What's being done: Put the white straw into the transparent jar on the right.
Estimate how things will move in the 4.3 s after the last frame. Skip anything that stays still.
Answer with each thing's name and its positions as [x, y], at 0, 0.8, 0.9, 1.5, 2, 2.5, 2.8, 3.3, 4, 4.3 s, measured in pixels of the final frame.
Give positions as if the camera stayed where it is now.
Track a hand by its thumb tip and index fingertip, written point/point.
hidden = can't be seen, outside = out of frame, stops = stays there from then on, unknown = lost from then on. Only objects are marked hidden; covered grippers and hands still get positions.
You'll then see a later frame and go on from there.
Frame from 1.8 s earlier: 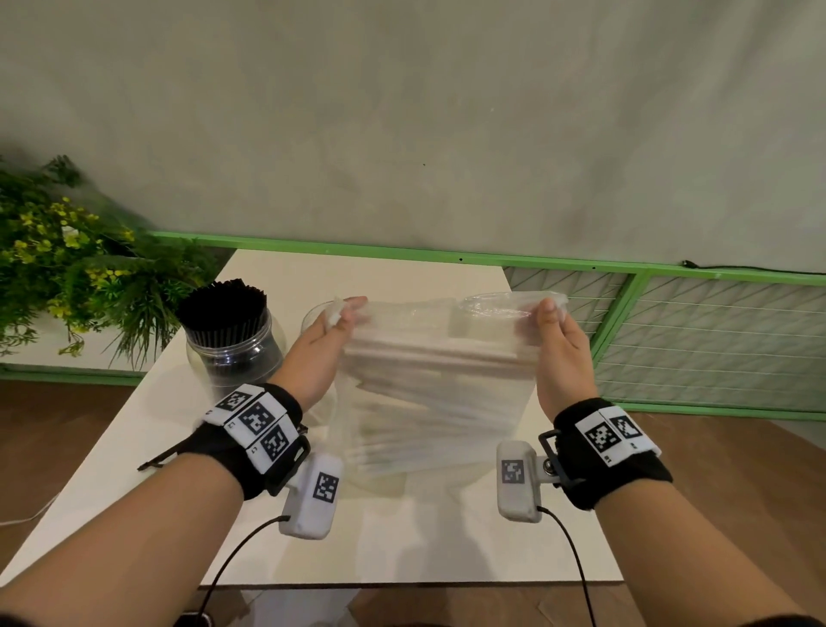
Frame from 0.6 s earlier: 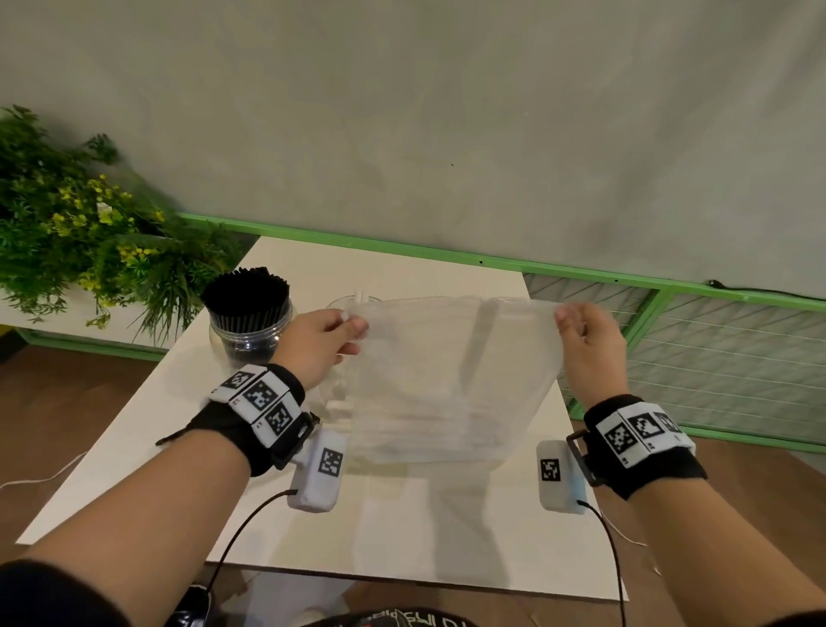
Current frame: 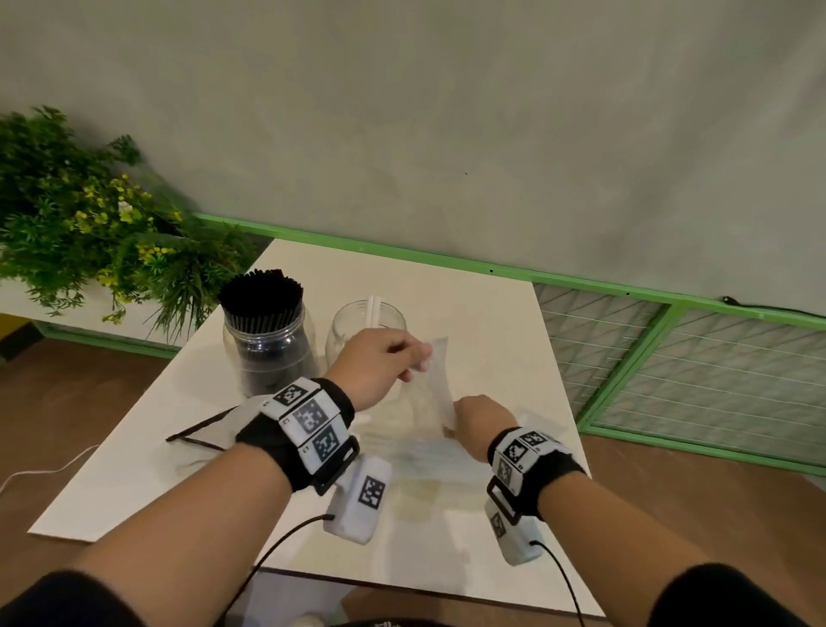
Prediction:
clear plastic bag: [419, 414] [343, 336] [316, 335] [278, 376] [262, 381] [266, 382] [265, 382] [257, 399] [281, 397] [260, 386]
large bundle of white straws: [416, 452] [303, 340] [278, 342] [244, 352] [232, 356] [249, 364] [234, 362] [221, 379] [245, 377] [234, 371]
left hand: [427, 345]/[431, 359] [302, 378]/[283, 337] [271, 373]/[262, 335] [212, 379]/[214, 346] [176, 363]/[205, 325] [175, 338]/[170, 358] [185, 353]/[195, 336] [190, 328]/[213, 335] [180, 301]/[186, 268] [240, 348]/[256, 302]
right hand: [445, 428]/[455, 420] [328, 337]/[331, 320] [277, 370]/[282, 331] [264, 408]/[290, 402] [257, 404]/[260, 418] [254, 411]/[268, 427] [259, 416]/[275, 429] [264, 423]/[262, 440] [261, 419]/[276, 424] [252, 418]/[258, 418]

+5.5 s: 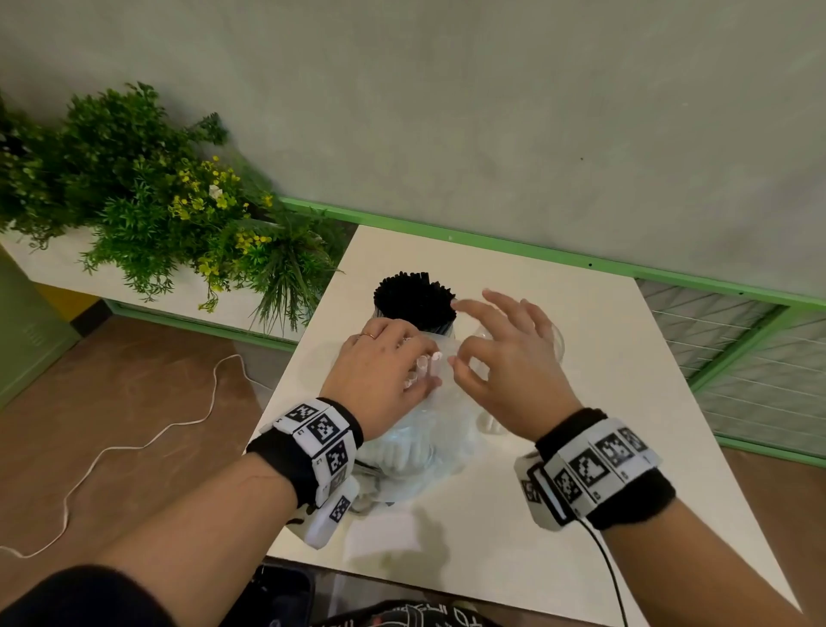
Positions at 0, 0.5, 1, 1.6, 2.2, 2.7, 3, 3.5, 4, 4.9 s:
clear plastic bag: [426, 437] [425, 440] [422, 448] [422, 452] [423, 448] [416, 457] [413, 461] [410, 463] [420, 461] [405, 466]
left hand: [438, 379]/[429, 354] [431, 380]/[427, 355] [432, 382]/[431, 359] [427, 377]/[426, 355] [428, 382]/[427, 361] [421, 381]/[419, 361] [422, 377]/[421, 358] [430, 382]/[429, 366] [421, 379]/[418, 360] [429, 377]/[426, 355]
right hand: [452, 360]/[459, 373] [455, 380]/[450, 368] [449, 396]/[446, 407] [467, 453]/[439, 430] [474, 438]/[475, 440] [450, 464]/[457, 418] [437, 442]/[427, 420] [435, 465]/[444, 419] [447, 474]/[451, 439] [403, 447]/[436, 376]

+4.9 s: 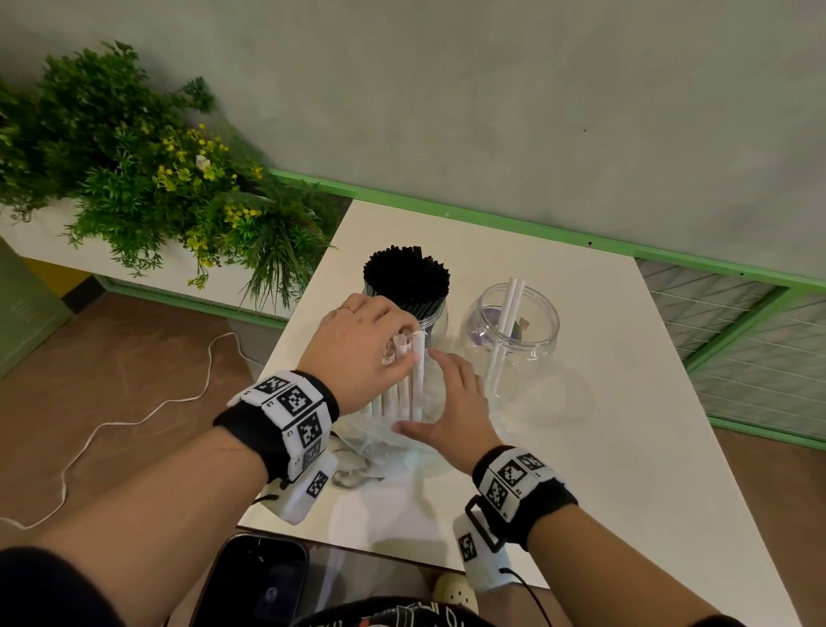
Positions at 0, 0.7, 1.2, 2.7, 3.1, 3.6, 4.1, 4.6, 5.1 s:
clear plastic bag: [394, 442] [371, 445] [379, 441] [404, 443] [412, 441] [418, 441] [426, 440] [421, 450] [426, 443]
large bundle of white straws: [400, 390] [396, 387] [405, 387] [412, 395] [412, 393] [413, 392] [413, 395] [417, 402] [421, 397]
left hand: [418, 353]/[415, 330] [347, 386]/[342, 404] [337, 400]/[336, 388] [447, 377]/[455, 348] [438, 359]/[441, 345] [438, 355]/[439, 343] [435, 358]/[438, 344] stops
right hand: [391, 423]/[427, 353] [384, 441]/[405, 388] [397, 441]/[405, 400] [402, 435]/[434, 390] [433, 455]/[446, 411] [448, 466]/[441, 414] [457, 458]/[477, 456] [442, 450]/[459, 410] [482, 428]/[473, 426]

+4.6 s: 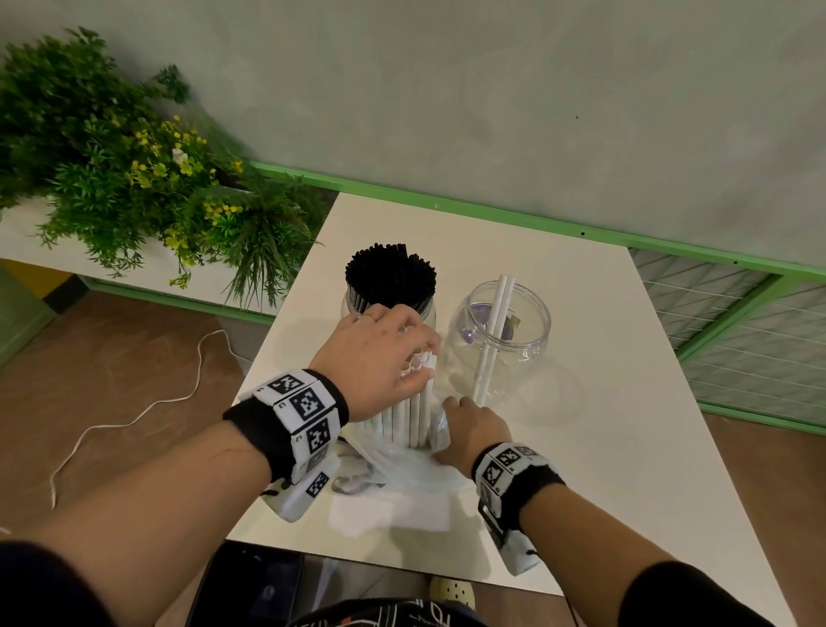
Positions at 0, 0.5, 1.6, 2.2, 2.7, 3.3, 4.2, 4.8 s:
clear plastic bag: [407, 463] [411, 457] [390, 474] stops
large bundle of white straws: [403, 411] [406, 406] [405, 386] [388, 399] [389, 405] [369, 412] [383, 408] [382, 402]
small bunch of white straws: hidden hidden hidden hidden hidden [429, 392] [524, 311] [492, 350]
left hand: [429, 369]/[431, 352] [424, 370]/[426, 354] [410, 414]/[398, 315] [406, 375]/[406, 336] [399, 367]/[406, 342] [393, 366]/[393, 355] [415, 357]/[415, 353] [408, 346]/[406, 343]
right hand: [432, 454]/[449, 412] [473, 430]/[463, 429] [392, 428]/[396, 368] [387, 397]/[392, 376] [394, 377]/[395, 360] [425, 364]/[432, 350] [531, 255]/[538, 247] [509, 313]/[510, 282]

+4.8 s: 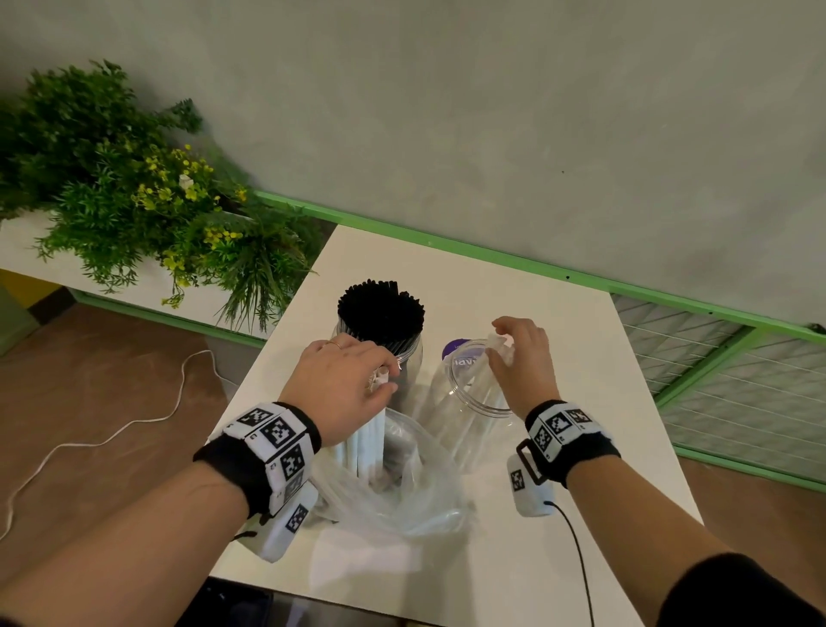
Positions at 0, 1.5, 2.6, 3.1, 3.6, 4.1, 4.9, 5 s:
large bundle of white straws: [364, 436] [366, 437] [358, 425] [359, 433] [355, 441] [348, 439] stops
small bunch of white straws: hidden hidden hidden hidden [397, 424] [416, 411] [395, 443] [395, 444]
left hand: [393, 382]/[392, 378] [398, 385]/[397, 380] [375, 426]/[366, 360] [372, 419]/[372, 376] [380, 408]/[373, 391] [371, 402]/[367, 381] [372, 399]/[362, 389] [372, 399]/[360, 390]
right hand: [493, 353]/[494, 323] [490, 339]/[503, 329] [338, 443]/[351, 383] [364, 420]/[370, 399] [368, 417]/[379, 402] [421, 380]/[421, 369] [408, 393]/[406, 368] [411, 401]/[399, 395]

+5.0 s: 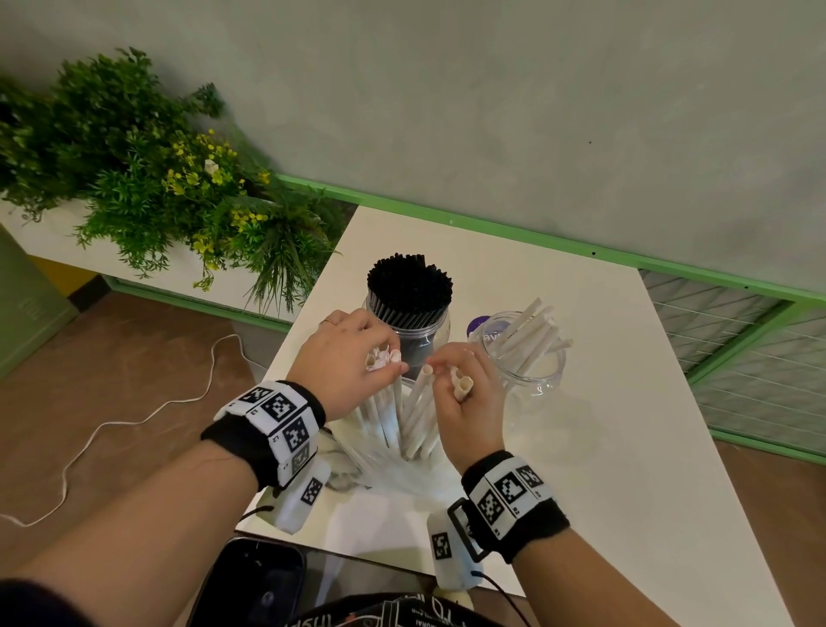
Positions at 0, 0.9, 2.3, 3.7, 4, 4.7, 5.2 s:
small bunch of white straws: [430, 408] [412, 403] [589, 289] [526, 344] stops
single white straw: hidden hidden hidden hidden [568, 350] [526, 377] [510, 313]
right hand: [445, 367]/[432, 362] [407, 386]/[394, 340] [634, 247]/[644, 219] [561, 309]/[560, 290] [583, 307]/[603, 296] [544, 359]/[553, 350] [545, 270]/[545, 267]

